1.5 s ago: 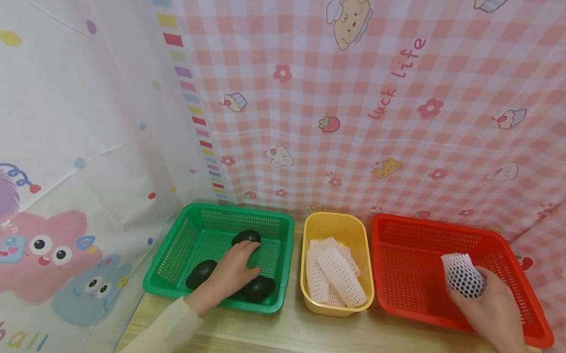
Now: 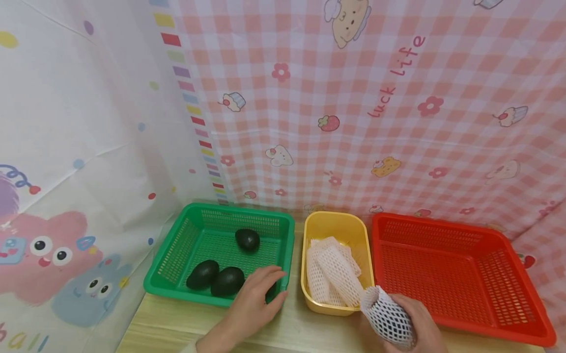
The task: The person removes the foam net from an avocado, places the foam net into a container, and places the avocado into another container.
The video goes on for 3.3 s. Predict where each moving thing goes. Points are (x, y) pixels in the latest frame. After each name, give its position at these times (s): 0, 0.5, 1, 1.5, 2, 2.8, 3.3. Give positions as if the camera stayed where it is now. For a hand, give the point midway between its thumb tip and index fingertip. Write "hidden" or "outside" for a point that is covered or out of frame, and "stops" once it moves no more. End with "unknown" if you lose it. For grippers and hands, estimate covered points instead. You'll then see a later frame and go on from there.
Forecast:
dark avocado: (392, 322) (370, 338) (352, 343) (341, 344) stops
white foam net: (386, 316) (363, 333) (346, 339) (336, 341) (338, 341) (344, 339) (346, 341)
left hand: (285, 280) (293, 293) (306, 315) (312, 328) (315, 329) (317, 329) (323, 330)
right hand: (379, 312) (355, 328) (339, 334) (330, 334) (336, 333) (345, 334) (347, 334)

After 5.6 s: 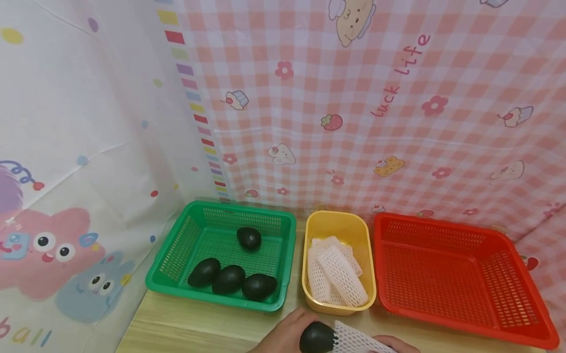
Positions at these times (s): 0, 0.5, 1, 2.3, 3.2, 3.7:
dark avocado: (317, 338) (311, 329) (303, 315) (269, 257) (267, 256) (264, 257)
white foam net: hidden hidden hidden (386, 269) (360, 238) (352, 232)
left hand: (319, 332) (313, 323) (305, 311) (270, 253) (266, 252) (264, 252)

